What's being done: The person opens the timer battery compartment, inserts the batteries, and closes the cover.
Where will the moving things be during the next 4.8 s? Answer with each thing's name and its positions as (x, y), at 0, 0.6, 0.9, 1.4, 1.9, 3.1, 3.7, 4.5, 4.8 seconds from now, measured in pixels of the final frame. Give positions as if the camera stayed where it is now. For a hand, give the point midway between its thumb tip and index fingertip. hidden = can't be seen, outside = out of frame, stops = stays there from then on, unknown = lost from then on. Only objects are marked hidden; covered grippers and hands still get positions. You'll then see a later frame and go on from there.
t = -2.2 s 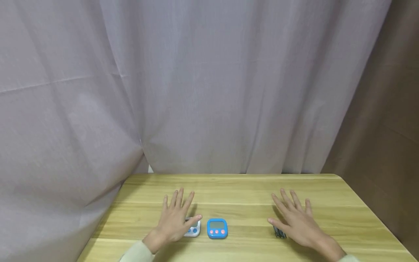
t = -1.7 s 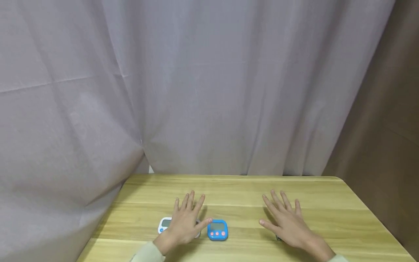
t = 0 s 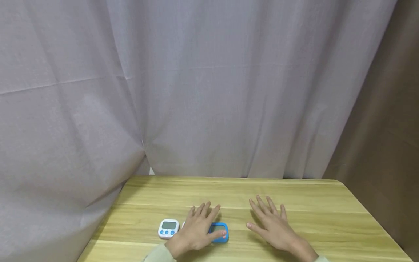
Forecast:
blue digital timer: (219, 231) (219, 231) (221, 232) (222, 232) (223, 228) (228, 214) (231, 210) (233, 208) (232, 205)
left hand: (230, 216) (232, 227) (233, 231) (234, 234) (234, 227) (239, 212) (240, 208) (243, 207) (241, 205)

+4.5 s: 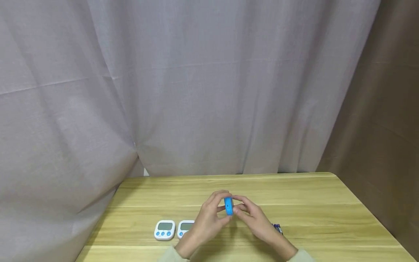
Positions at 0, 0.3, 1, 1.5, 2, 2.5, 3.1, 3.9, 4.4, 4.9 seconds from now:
blue digital timer: (228, 206) (227, 203) (231, 198) stops
left hand: (239, 204) (237, 202) (237, 198) (234, 194) stops

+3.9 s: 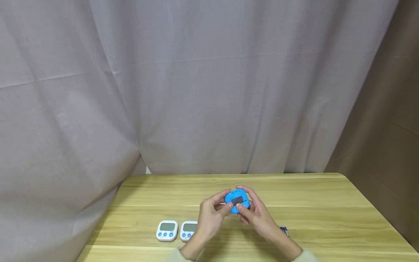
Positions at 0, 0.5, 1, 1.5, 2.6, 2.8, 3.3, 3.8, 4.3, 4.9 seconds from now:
blue battery cover: hidden hidden hidden hidden (239, 205) (239, 205) (242, 206) (246, 223) (251, 242) (251, 238)
right hand: (243, 195) (243, 194) (244, 196) (245, 198) (245, 198) (245, 199) (249, 199) (252, 217) (255, 233) (257, 231)

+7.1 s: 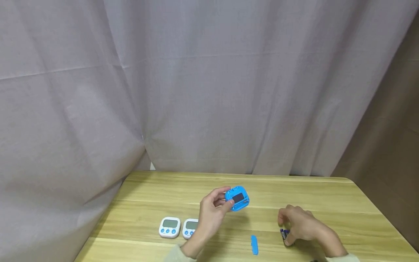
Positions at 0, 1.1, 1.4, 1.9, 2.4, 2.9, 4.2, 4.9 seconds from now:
dark blue AAA battery: (283, 235) (280, 232) (280, 233) (276, 229) (269, 219) (263, 209) (254, 207) (250, 212)
left hand: (239, 194) (240, 195) (240, 195) (240, 195) (241, 195) (240, 195) (243, 198) (245, 199)
right hand: (289, 233) (285, 234) (284, 232) (283, 230) (275, 221) (267, 209) (262, 204) (252, 213)

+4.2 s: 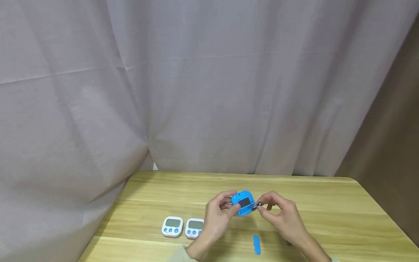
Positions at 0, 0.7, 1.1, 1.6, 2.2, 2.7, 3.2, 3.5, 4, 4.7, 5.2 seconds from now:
dark blue AAA battery: (256, 207) (253, 212) (251, 213) (251, 212) (252, 211) (252, 211) (252, 211) (252, 211) (252, 211) (248, 209) (248, 210)
right hand: (265, 204) (255, 212) (251, 215) (250, 216) (253, 204) (253, 201) (253, 201) (253, 200) (252, 200) (256, 218) (259, 233)

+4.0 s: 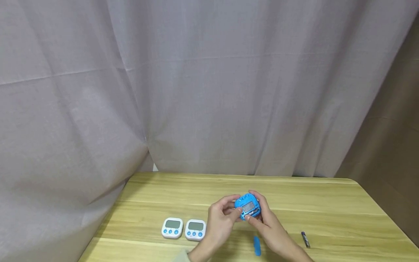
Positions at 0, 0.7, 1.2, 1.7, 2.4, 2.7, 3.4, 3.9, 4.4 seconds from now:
blue battery cover: (257, 246) (257, 246) (257, 246) (257, 246) (257, 244) (256, 242) (256, 242) (253, 226) (253, 216)
right hand: (253, 201) (256, 219) (259, 234) (260, 240) (261, 243) (260, 243) (259, 241) (255, 222) (259, 215)

